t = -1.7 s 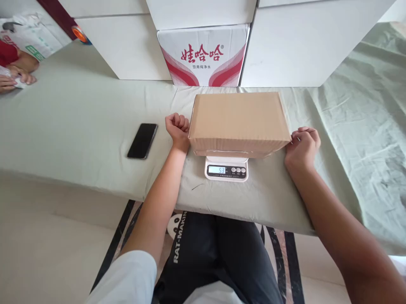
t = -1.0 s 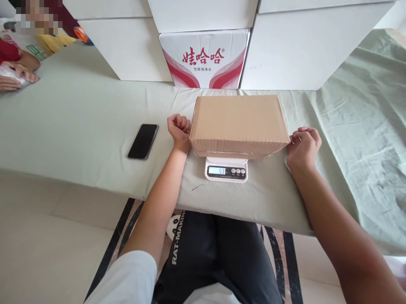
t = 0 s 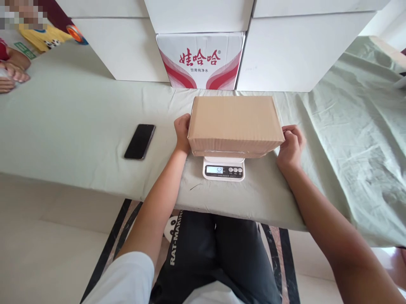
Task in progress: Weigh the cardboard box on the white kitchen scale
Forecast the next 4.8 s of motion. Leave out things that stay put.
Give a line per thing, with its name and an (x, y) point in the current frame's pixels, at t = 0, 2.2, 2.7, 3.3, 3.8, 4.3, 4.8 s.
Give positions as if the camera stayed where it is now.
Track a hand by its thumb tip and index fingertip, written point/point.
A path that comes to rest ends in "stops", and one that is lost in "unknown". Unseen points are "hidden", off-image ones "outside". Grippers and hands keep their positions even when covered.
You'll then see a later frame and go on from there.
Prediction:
brown cardboard box: (235, 125) (236, 125) (241, 103) (229, 103) stops
left hand: (190, 116)/(182, 126) (194, 120)/(185, 127) (187, 109)/(197, 110) (194, 107)/(198, 122) stops
right hand: (283, 126)/(281, 136) (269, 135)/(270, 141) (274, 130)/(262, 118) (258, 115)/(248, 108) stops

